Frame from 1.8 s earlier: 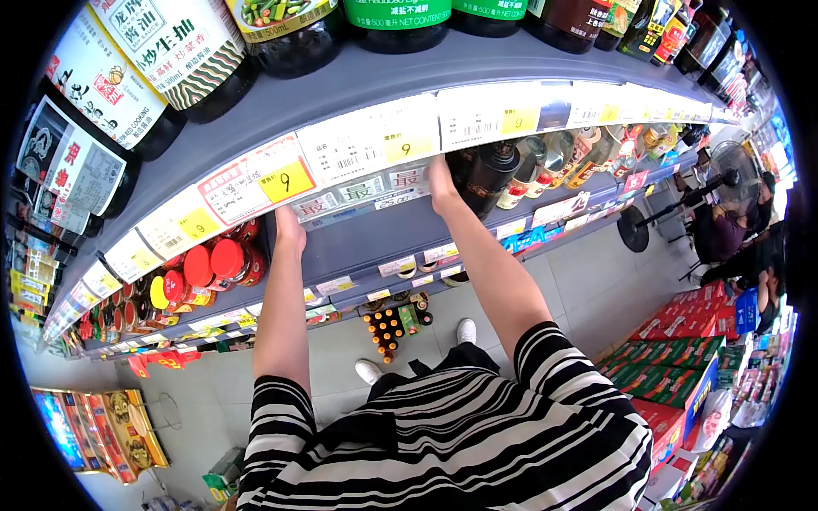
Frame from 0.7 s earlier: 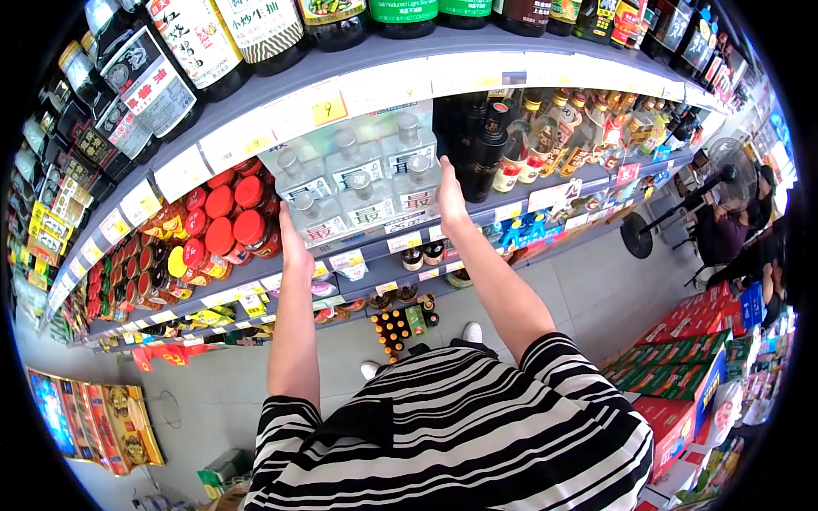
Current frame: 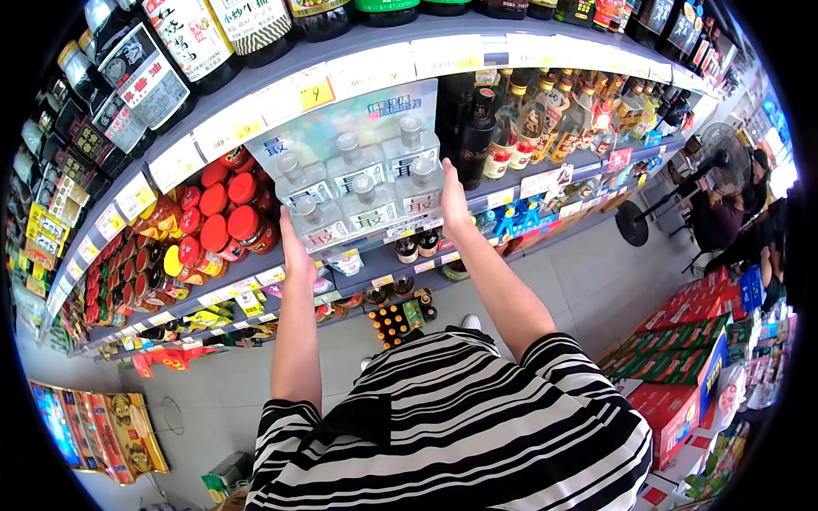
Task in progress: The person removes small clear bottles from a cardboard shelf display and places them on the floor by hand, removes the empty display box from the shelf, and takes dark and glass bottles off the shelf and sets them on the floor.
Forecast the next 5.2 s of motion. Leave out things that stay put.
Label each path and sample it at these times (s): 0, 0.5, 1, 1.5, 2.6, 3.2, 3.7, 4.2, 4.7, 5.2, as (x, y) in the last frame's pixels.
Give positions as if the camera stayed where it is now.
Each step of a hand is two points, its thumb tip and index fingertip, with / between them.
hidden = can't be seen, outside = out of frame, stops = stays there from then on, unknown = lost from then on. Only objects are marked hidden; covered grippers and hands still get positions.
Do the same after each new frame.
small clear bottle: (421, 190) (415, 171) (410, 163) (408, 160) (402, 152) (412, 211) (436, 309) (463, 330) (459, 337) (436, 354)
small clear bottle: (368, 206) (367, 183) (367, 172) stops
small clear bottle: (318, 224) (319, 202) (322, 191) (321, 186) (321, 182) (321, 182) (321, 182) (321, 182) (321, 182) hidden
small clear bottle: (413, 147) (406, 131) (404, 123) (402, 127) stops
left hand: (284, 208)/(303, 201) (284, 190)/(300, 184) (290, 176)/(305, 174) (288, 174)/(309, 170) (324, 209)/(324, 200) (332, 278)/(334, 273) (381, 366)/(380, 366) (398, 387)/(394, 390) (396, 387)/(393, 388) (363, 391)/(364, 383)

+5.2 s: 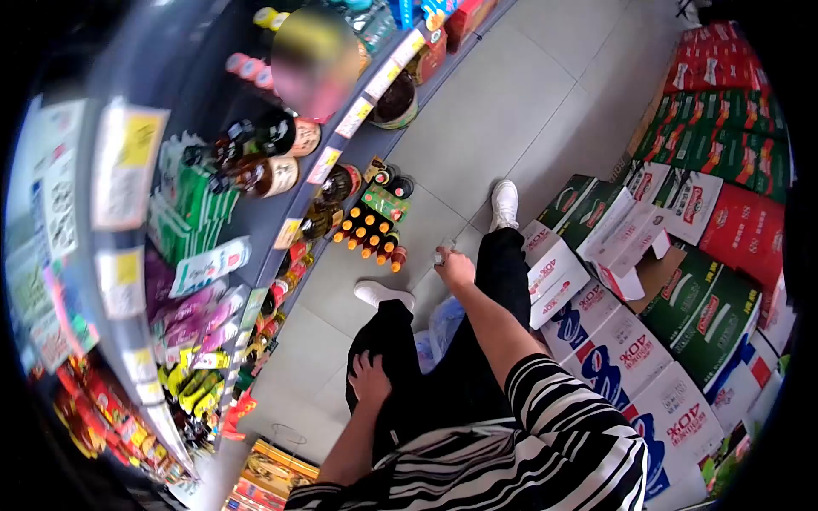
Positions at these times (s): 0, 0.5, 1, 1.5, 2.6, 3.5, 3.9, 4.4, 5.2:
small clear bottle: (442, 254) (415, 222) (412, 212) (413, 207) hidden hidden hidden hidden hidden
left hand: (382, 372)/(377, 359) (387, 360)/(376, 348) (386, 357)/(376, 346) (378, 350)/(375, 345) (430, 306)/(420, 303) (475, 308)/(457, 307) (467, 314)/(448, 310) (404, 347)/(393, 338) (126, 422)/(126, 405)
right hand: (439, 267)/(439, 251) (417, 229)/(418, 217) (413, 221)/(412, 209) (415, 221)/(416, 206) (546, 267)/(546, 258) (545, 281)/(548, 271) (537, 283)/(538, 274) (529, 273)/(530, 264) (110, 407)/(116, 376)

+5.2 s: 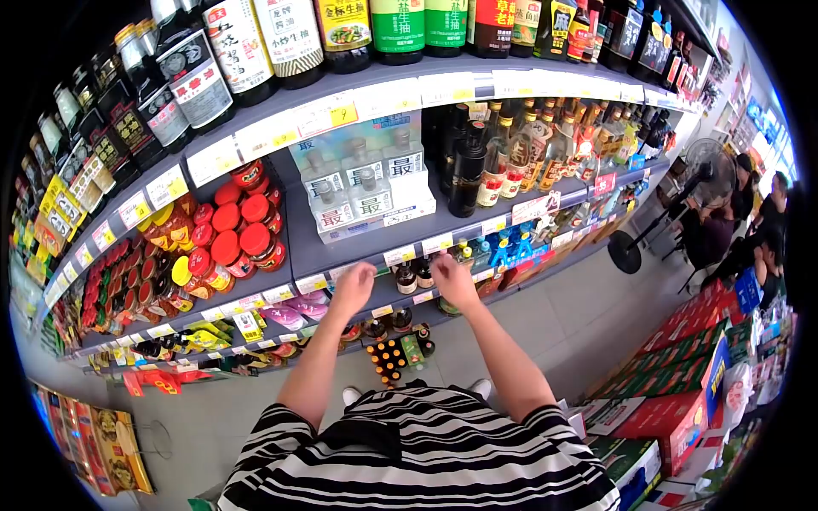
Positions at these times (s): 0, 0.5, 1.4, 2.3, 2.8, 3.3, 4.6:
small clear bottle: (371, 195) (362, 201) (380, 171) (522, 390) (507, 381) (453, 377) (423, 375)
left hand: (371, 273)/(373, 271) (367, 272)/(359, 249) (367, 271)/(359, 247) (362, 400)/(356, 400) (373, 380)/(373, 384) (393, 405)/(390, 407) (371, 416)/(371, 406)
right hand: (434, 268)/(437, 268) (367, 197)/(384, 185) (385, 162)/(397, 154) (526, 390)/(536, 390) (510, 385)/(519, 381) (448, 382)/(454, 377) (420, 377)/(425, 374)

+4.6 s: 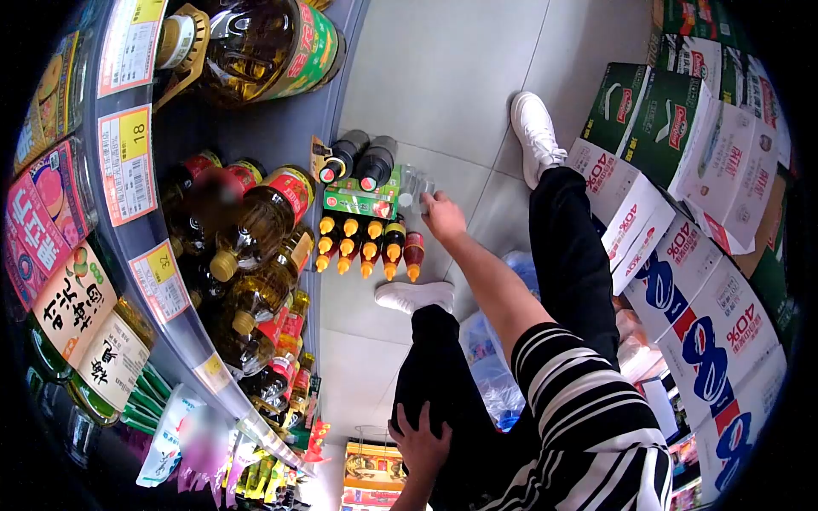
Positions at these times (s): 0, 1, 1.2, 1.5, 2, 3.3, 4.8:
left hand: (445, 425)/(427, 406) (444, 424)/(426, 404) (446, 430)/(423, 408) (450, 431)/(438, 412) outside (370, 509)/(373, 502) (441, 498)/(452, 486)
right hand: (426, 218)/(426, 202) (432, 227)/(433, 201) (472, 260)/(471, 246) (581, 214)/(583, 212) outside unknown

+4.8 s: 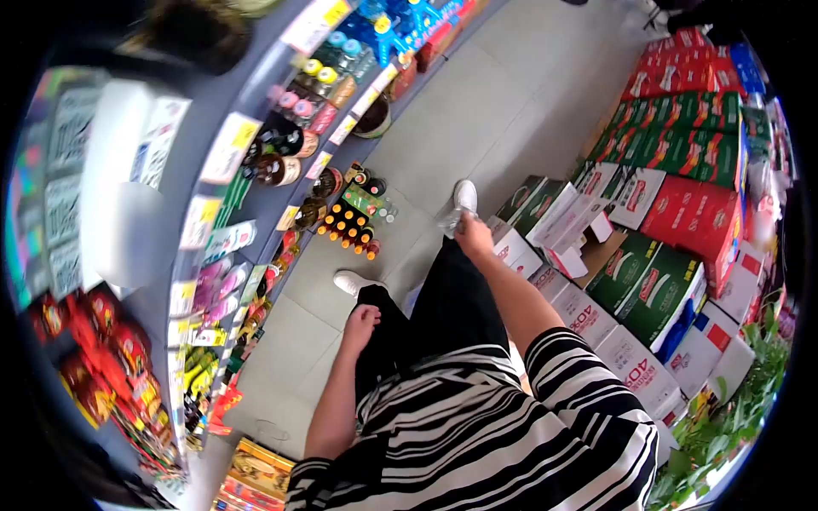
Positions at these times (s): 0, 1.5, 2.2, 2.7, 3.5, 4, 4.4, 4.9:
small clear bottle: (452, 222) (401, 216) (399, 222) (399, 222) hidden hidden hidden hidden
left hand: (372, 309)/(377, 310) (355, 320)/(351, 317) (385, 264)/(383, 266) (393, 278)/(394, 276) (445, 349)/(448, 338) (445, 348)/(449, 337) (444, 358)/(451, 345) (437, 367)/(447, 353)
right hand: (458, 233)/(465, 221) (395, 228)/(398, 220) (413, 251)/(421, 255) (483, 255)/(487, 254) (475, 242)/(477, 239) (472, 250)/(476, 244) (471, 244)/(474, 241) (480, 260)/(482, 256)

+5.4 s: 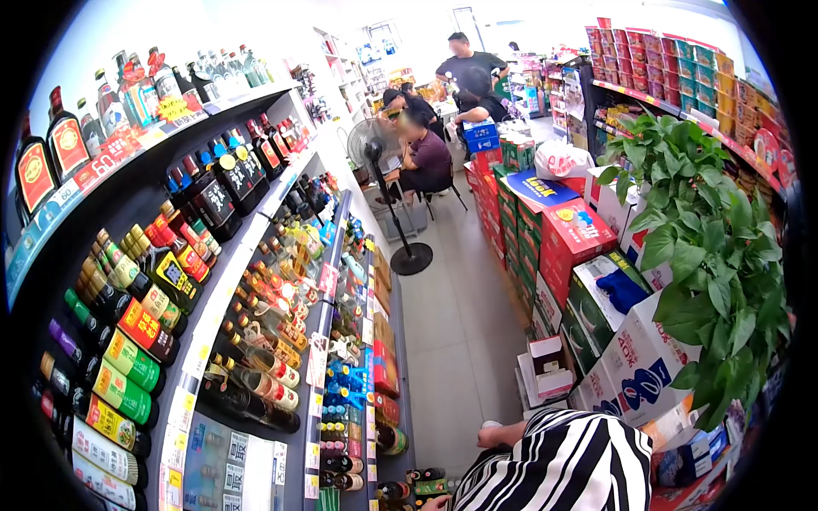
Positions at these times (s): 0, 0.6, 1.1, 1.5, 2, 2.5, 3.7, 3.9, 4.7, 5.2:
small clear bottle: (229, 445) (229, 445) (229, 445) (229, 445) (229, 445) (231, 445) (375, 451) (464, 421) (453, 458) (444, 465)
left hand: (451, 503)/(455, 495) (444, 510)/(445, 498) (440, 510)/(439, 500) outside (302, 510)/(298, 509) (303, 503)/(295, 504) outside outside (434, 510)/(435, 510) outside
right hand: (477, 445)/(483, 444) (475, 444)/(481, 445) (467, 443)/(473, 441) (437, 442)/(448, 439) (272, 466)/(279, 460) (223, 448)/(219, 429) (372, 448)/(377, 436) (461, 421)/(465, 408) (453, 456)/(455, 445) (442, 465)/(441, 453)

